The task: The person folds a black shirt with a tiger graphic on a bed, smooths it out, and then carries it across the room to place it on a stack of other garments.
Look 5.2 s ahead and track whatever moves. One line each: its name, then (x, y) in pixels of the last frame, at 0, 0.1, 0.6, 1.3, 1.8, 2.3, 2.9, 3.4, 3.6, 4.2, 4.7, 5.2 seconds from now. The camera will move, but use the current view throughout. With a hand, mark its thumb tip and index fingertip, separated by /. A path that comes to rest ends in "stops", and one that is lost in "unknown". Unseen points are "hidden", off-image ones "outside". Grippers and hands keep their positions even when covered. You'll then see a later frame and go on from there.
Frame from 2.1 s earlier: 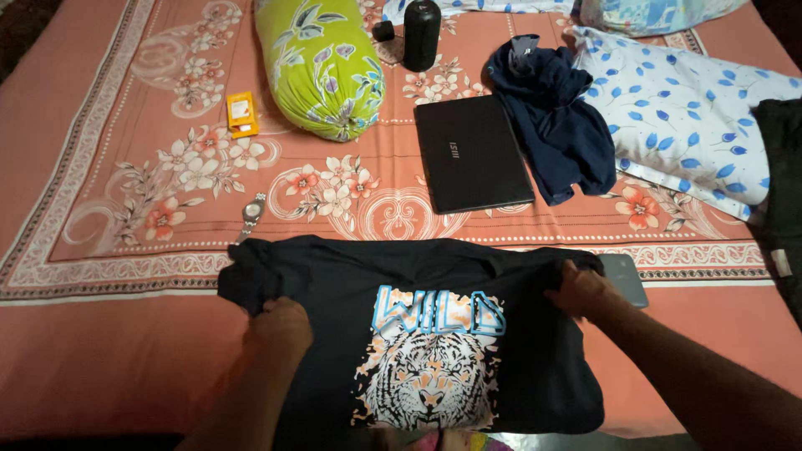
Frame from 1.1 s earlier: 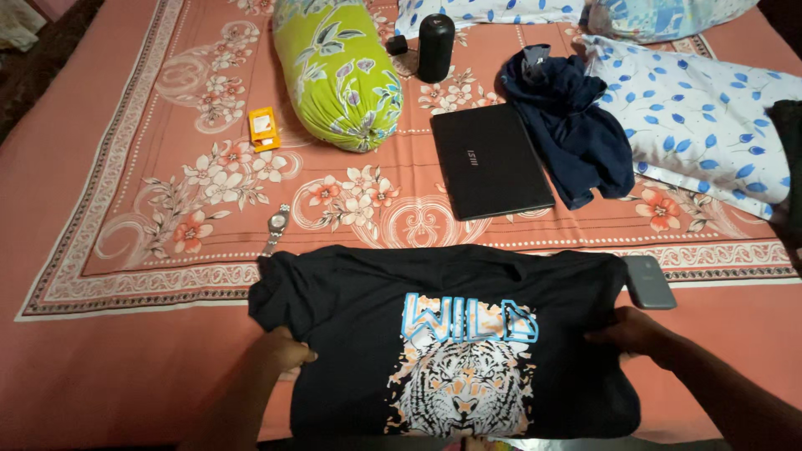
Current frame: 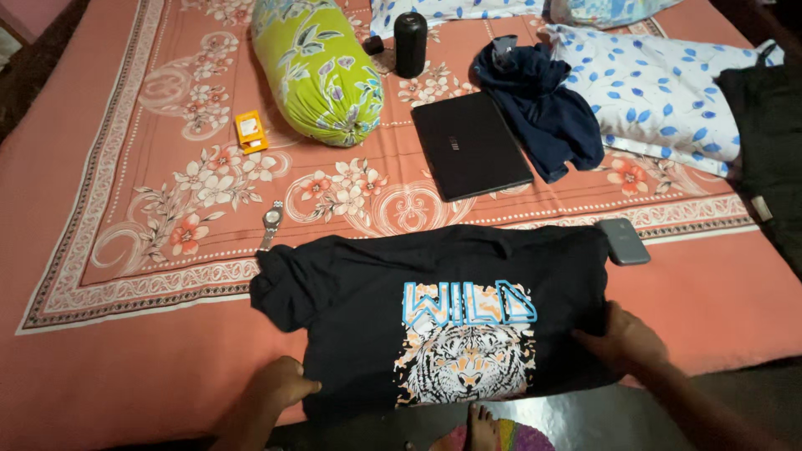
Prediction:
black tiger-print T-shirt: (451, 319) (449, 320) (453, 323) (448, 332) (436, 313) (437, 312) (425, 300) (414, 262) (409, 246) (414, 184) (417, 175) (417, 183)
left hand: (314, 393)/(296, 391) (314, 391)/(298, 390) (328, 378)/(308, 365) (305, 368)/(290, 354) (285, 348)/(269, 339) (283, 319)/(270, 327) (297, 256)/(286, 238) (306, 222)/(297, 211) (297, 190)/(294, 182) (291, 106)/(281, 103) (283, 81)/(275, 90) (292, 115)/(281, 98)
right hand: (579, 335)/(608, 318) (567, 339)/(595, 319) (581, 327)/(595, 303) (586, 330)/(594, 322) (582, 317)/(594, 318) (575, 273)/(598, 273) (519, 230)/(518, 202) (490, 213)/(489, 205) (491, 190)/(493, 190) (488, 87)/(495, 89) (527, 105)/(530, 108) (534, 127)/(537, 115)

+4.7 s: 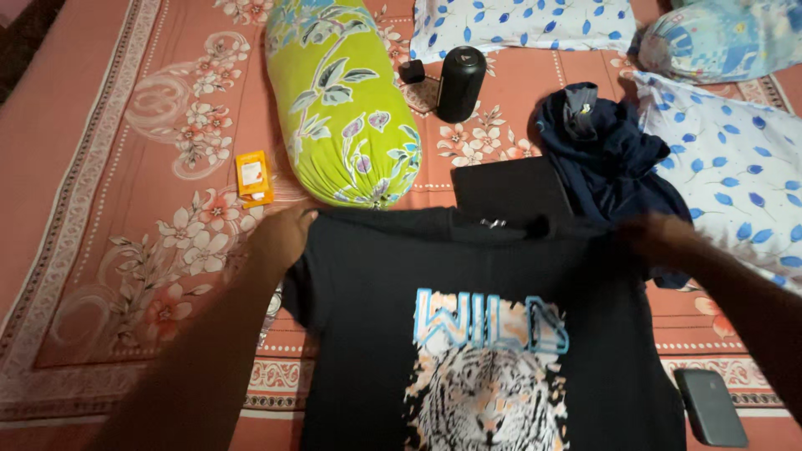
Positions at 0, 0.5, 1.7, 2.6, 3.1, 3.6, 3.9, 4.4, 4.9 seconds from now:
black tiger-print T-shirt: (482, 338) (482, 350) (461, 354) (477, 348) (473, 349) (460, 333) (459, 333) (465, 338) (468, 350)
left hand: (317, 215)/(305, 219) (325, 252)/(311, 225) (300, 262)/(300, 224) (326, 291)/(318, 251) (346, 329)/(346, 285) (381, 325)/(382, 283) (382, 322)/(380, 279) (415, 337)/(414, 288) (423, 343)/(421, 289)
right hand: (623, 242)/(623, 241) (635, 277)/(635, 254) (547, 267)/(549, 242) (598, 266)/(596, 237) (567, 303)/(561, 261) (509, 317)/(500, 270) (496, 314)/(499, 268) (487, 322)/(494, 278) (473, 343)/(471, 296)

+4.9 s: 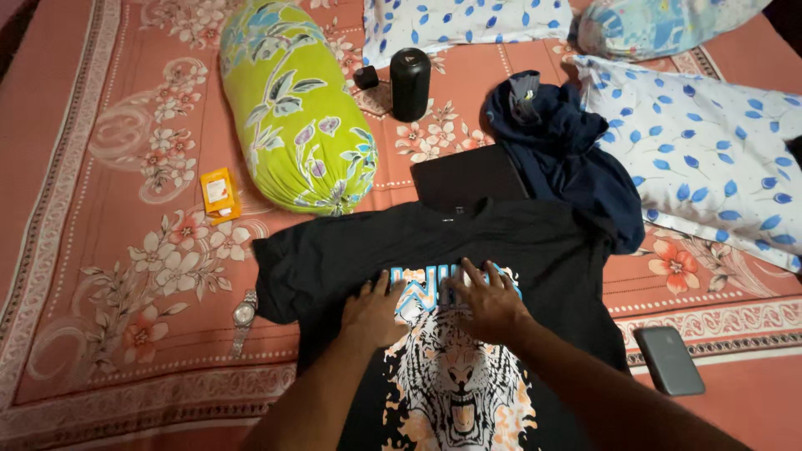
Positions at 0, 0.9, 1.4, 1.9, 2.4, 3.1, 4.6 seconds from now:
black tiger-print T-shirt: (451, 332) (492, 350) (497, 361) (499, 358) (495, 362) (528, 373) (547, 392)
left hand: (406, 331)/(401, 279) (408, 378)/(392, 322) (386, 387)/(370, 343) (349, 366)/(336, 372) (336, 357)/(335, 366) (326, 274)/(326, 270) (299, 348)/(317, 351)
right hand: (455, 324)/(448, 279) (540, 346)/(532, 305) (590, 349)/(583, 310) (642, 341)/(656, 342) (632, 320)/(650, 297) (682, 265)/(674, 250) (730, 284)/(713, 279)

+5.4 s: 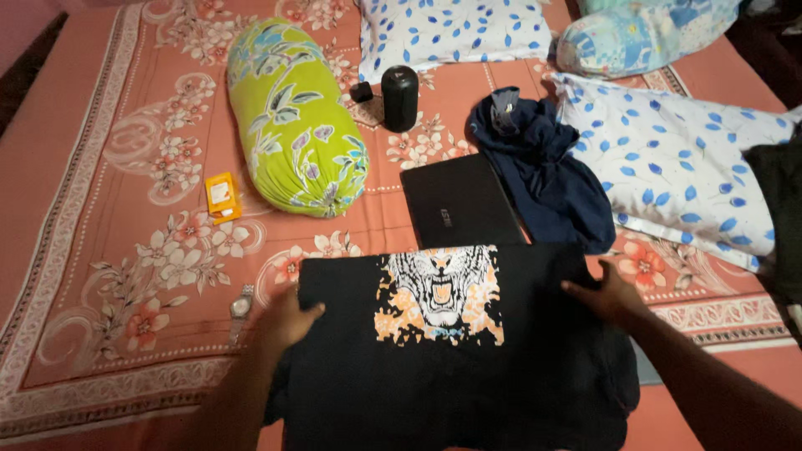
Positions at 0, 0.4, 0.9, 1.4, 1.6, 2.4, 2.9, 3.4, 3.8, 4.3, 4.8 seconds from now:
black tiger-print T-shirt: (451, 351) (446, 345) (451, 339) (450, 338) (445, 338) (461, 351) (460, 355) (464, 345) (455, 338) (445, 329) (445, 334)
left hand: (321, 305)/(300, 288) (317, 322)/(294, 300) (309, 336)/(280, 325) (294, 364)/(278, 348) (294, 374)/(271, 359) (432, 434)/(430, 410) (428, 447)/(418, 447) (425, 434)/(416, 432) (398, 361)/(393, 354) (340, 251)/(343, 219) (340, 263)/(332, 256)
right hand: (567, 288)/(606, 261) (565, 304)/(588, 281) (585, 305)/(617, 284) (595, 345)/(608, 330) (585, 342)/(604, 307) (466, 428)/(450, 402) outside/(468, 439) (455, 442)/(450, 433) (436, 373)/(435, 365) (470, 246)/(464, 228) (490, 286)/(496, 271)

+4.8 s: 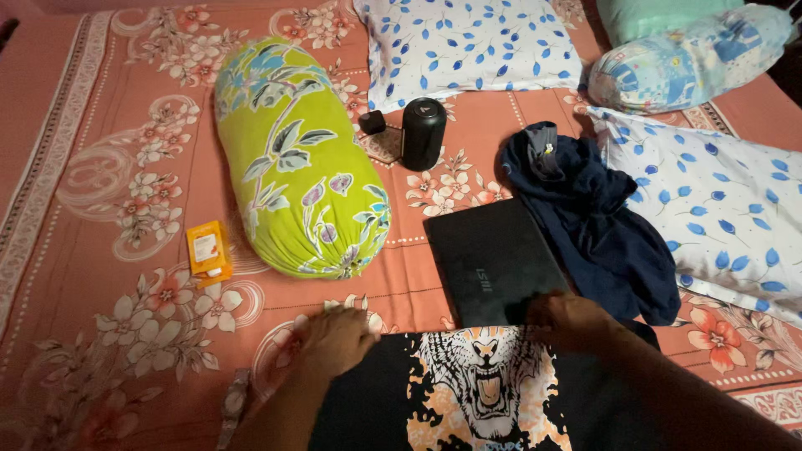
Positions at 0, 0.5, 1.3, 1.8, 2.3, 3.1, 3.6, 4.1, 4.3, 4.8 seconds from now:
black tiger-print T-shirt: (489, 395) (494, 393) (488, 379) (499, 385) (501, 378) (475, 373) (493, 401) (478, 388) (468, 377) (464, 377)
left hand: (365, 329)/(353, 320) (371, 346)/(363, 314) outside/(286, 444) (316, 382)/(321, 370) (345, 440)/(329, 395) outside/(385, 435) (429, 448)/(408, 419) outside/(599, 427) (660, 448)/(630, 412) (673, 410)/(648, 424)
right hand: (530, 336)/(531, 318) (554, 326)/(555, 317) outside (312, 444)/(334, 443) (342, 374)/(347, 376) (362, 410)/(344, 402) (431, 390)/(417, 376) (608, 329)/(614, 305) (607, 332)/(605, 307) (605, 336)/(611, 321)

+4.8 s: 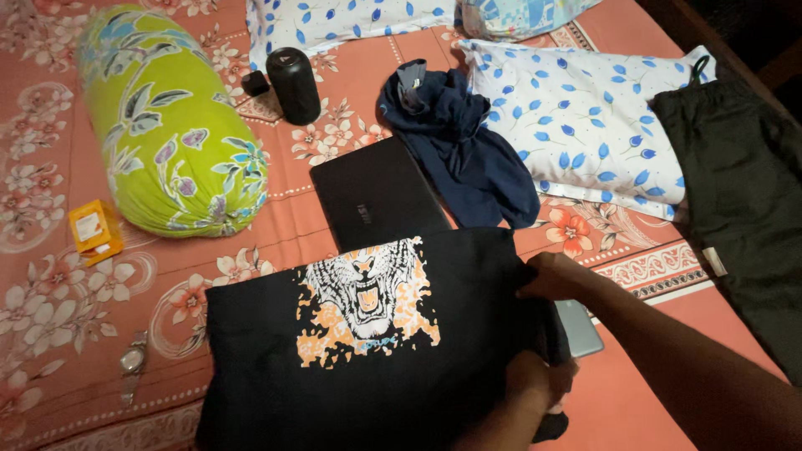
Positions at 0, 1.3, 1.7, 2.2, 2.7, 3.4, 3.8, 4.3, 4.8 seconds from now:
black tiger-print T-shirt: (382, 351) (384, 361) (399, 371) (399, 366) (429, 351) (420, 352) (402, 363) (377, 361) (357, 371)
left hand: (580, 363)/(560, 378) (520, 336)/(507, 331) (514, 376)/(488, 359) (531, 416)/(520, 363) (498, 365)/(490, 340) (483, 289)/(471, 272) (480, 261)/(448, 254) (438, 297)/(423, 282) (389, 291)/(379, 277)
right hand: (521, 295)/(531, 278) (484, 292)/(490, 255) (494, 321)/(491, 298) (508, 343)/(478, 307) (551, 300)/(556, 266) (532, 306)/(532, 278) (480, 305)/(487, 285) (446, 394)/(444, 332) (459, 404)/(454, 351)

